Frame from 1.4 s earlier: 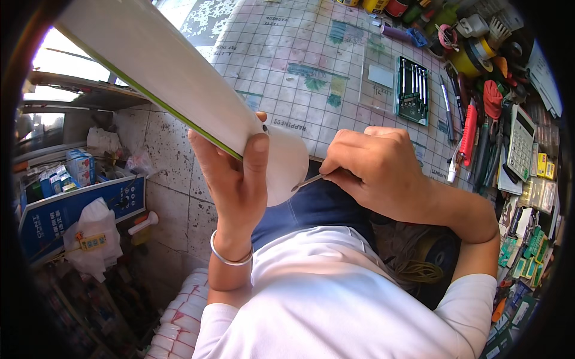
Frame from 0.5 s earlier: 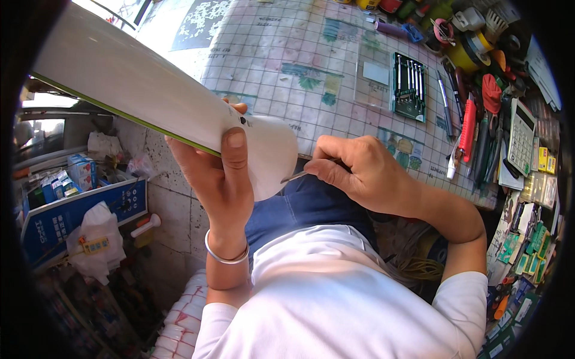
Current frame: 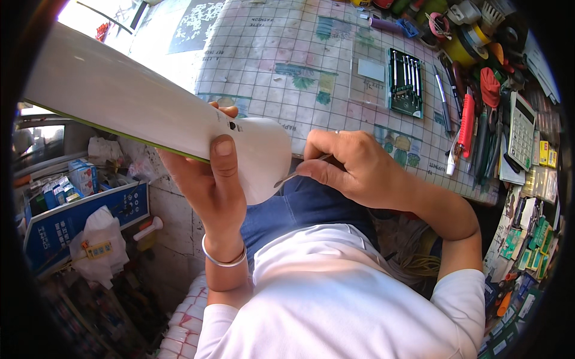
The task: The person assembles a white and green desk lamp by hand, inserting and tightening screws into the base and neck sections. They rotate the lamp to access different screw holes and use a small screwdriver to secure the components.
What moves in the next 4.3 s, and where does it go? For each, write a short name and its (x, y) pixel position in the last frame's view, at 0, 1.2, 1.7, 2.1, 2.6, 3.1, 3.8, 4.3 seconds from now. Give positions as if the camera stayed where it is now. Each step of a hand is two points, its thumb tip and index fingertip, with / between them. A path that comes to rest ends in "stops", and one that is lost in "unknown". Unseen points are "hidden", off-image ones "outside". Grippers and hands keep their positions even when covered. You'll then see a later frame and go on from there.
white and green desk lamp: (160, 115) (169, 109) (171, 102) (172, 74) (273, 8) (315, 43) (135, 90) (136, 157)
small metal screwdriver: (304, 170) (309, 157) (309, 153) (318, 127) (328, 109) (329, 112) (334, 115) (307, 150)
left hand: (224, 138)/(168, 106) (224, 133)/(169, 101) (225, 126)/(167, 97) (227, 94)/(171, 67) (275, 48)/(258, 4) (280, 66)/(296, 20) (174, 109)/(142, 66) (159, 212)/(153, 114)
right hand: (299, 173)/(315, 161) (301, 166)/(302, 149) (303, 159)/(300, 141) (325, 129)/(321, 119) (332, 112)/(332, 103) (334, 113)/(333, 104) (345, 114)/(332, 110) (316, 187)/(300, 161)

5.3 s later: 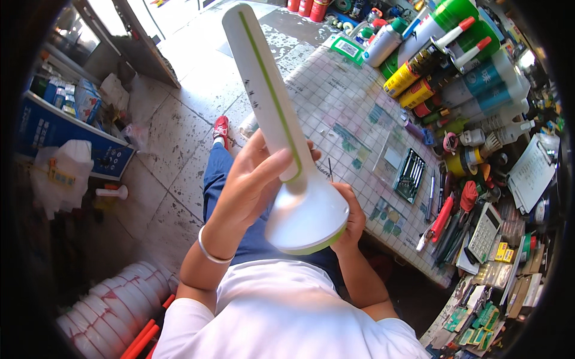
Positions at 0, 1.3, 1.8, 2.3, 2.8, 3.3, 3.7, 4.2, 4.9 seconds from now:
white and green desk lamp: (280, 135) (252, 145) (259, 161) (265, 161) (372, 213) (377, 235) (378, 237) (380, 237) (380, 244)
small metal screwdriver: (332, 178) hidden (359, 166) stops
left hand: (286, 149)/(293, 124) (262, 137)/(257, 129) (254, 154)/(269, 158) (266, 150)/(276, 155) (302, 261)/(301, 179) (329, 294)/(322, 226) (323, 300)/(320, 227) (327, 296)/(323, 222) (303, 295)/(316, 220)
right hand: (326, 217)/(329, 184) (293, 242)/(349, 160) (288, 242)/(340, 188) (292, 252)/(331, 184) (425, 187)/(409, 177) (426, 211)/(410, 204) (426, 219)/(412, 210) (437, 222)/(413, 208) (432, 252)/(413, 223)

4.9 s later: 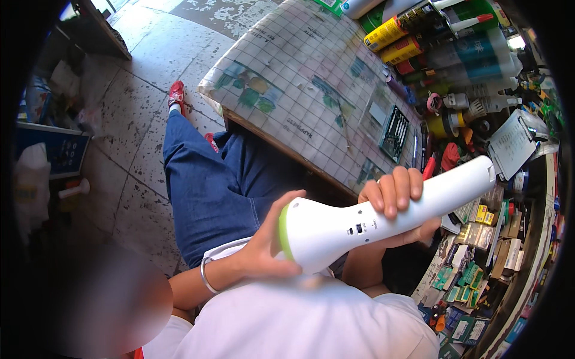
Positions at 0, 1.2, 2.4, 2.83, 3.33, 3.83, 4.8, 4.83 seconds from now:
white and green desk lamp: (382, 215) (368, 201) (368, 199) (374, 197) (373, 196) (384, 207) stops
left hand: (300, 281)/(299, 189) (273, 199)/(283, 185) (332, 263)/(308, 187) (333, 247)/(332, 217) (326, 225)/(329, 202) (314, 224)/(331, 201) (314, 246)/(319, 196) (313, 247)/(318, 196)
right hand: (440, 223)/(417, 191) (401, 215)/(363, 191) (420, 170)/(393, 164) (415, 168)/(390, 165) (413, 165)/(387, 164) (446, 191)/(418, 170) (429, 185)/(411, 166) (429, 185)/(410, 166)

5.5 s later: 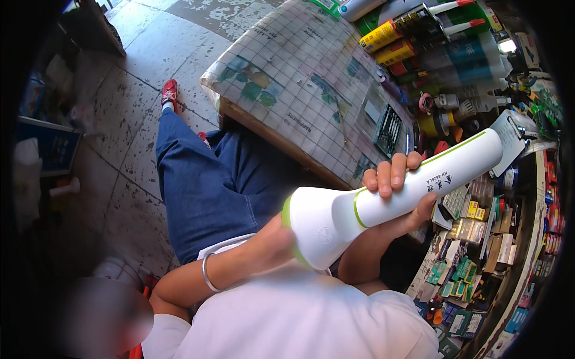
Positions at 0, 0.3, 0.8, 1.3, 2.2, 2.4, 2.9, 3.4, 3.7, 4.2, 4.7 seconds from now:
white and green desk lamp: (388, 199) (388, 201) (377, 187) (374, 178) (371, 171) (362, 168) (222, 169) (156, 135) (161, 143) (123, 161) (211, 104)
left hand: (304, 227)/(332, 198) (294, 244)/(326, 195) (270, 191)/(331, 196) (300, 230)/(303, 183) (307, 245)/(291, 176) (300, 239)/(291, 182) (223, 220)/(236, 189) (166, 188)/(178, 160) (168, 184)/(178, 159) (141, 206)/(150, 173) (228, 161)/(230, 119)
right hand: (437, 199)/(416, 163) (436, 200)/(416, 168) (428, 183)/(396, 142) (402, 165)/(380, 145) (412, 152)/(377, 137) (404, 145)/(368, 134) (256, 141)/(256, 136) (307, 87)/(303, 84) (312, 88)/(310, 89) (313, 89)/(317, 86) (317, 86)/(317, 85)

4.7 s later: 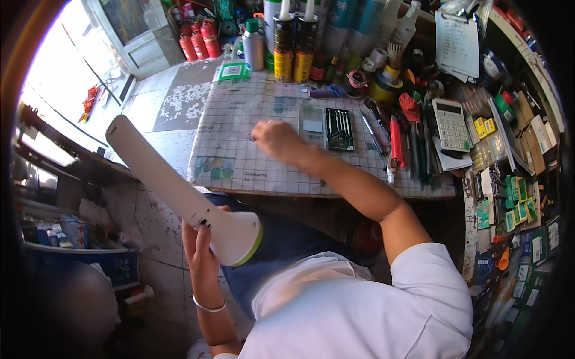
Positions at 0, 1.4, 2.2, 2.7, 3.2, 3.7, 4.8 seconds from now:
white and green desk lamp: (184, 199) (212, 144) (219, 137) (220, 135) (223, 132) (224, 131) (220, 127)
left hand: (205, 223)/(202, 201) (236, 166)/(230, 145) (245, 164)/(233, 144) (248, 164)/(237, 144) (250, 161)/(238, 141) (252, 160)/(241, 142) (259, 154)/(245, 132)
right hand: (264, 139)/(263, 138) (282, 146)/(282, 134) (270, 149)/(281, 136) (276, 152)/(281, 141) (276, 144)/(288, 135) (276, 141)/(285, 135) (294, 138)/(294, 136)

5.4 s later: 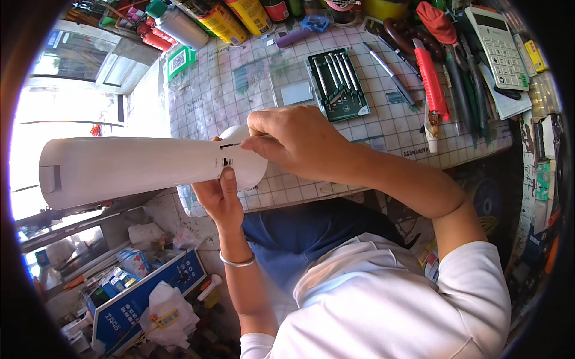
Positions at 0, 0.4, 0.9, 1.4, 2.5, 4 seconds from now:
white and green desk lamp: (166, 163) (167, 163) (170, 163) (171, 160) (173, 149) (172, 144)
left hand: (226, 168)/(201, 149) (226, 168)/(200, 148) (234, 168)/(207, 148) (238, 167)/(210, 147) (239, 164)/(214, 144) (241, 162)/(216, 144)
right hand: (247, 148)/(253, 133) (248, 144)/(264, 137) (250, 144)/(264, 141) (249, 145)/(261, 150) (249, 144)/(255, 143) (263, 132)/(287, 159)

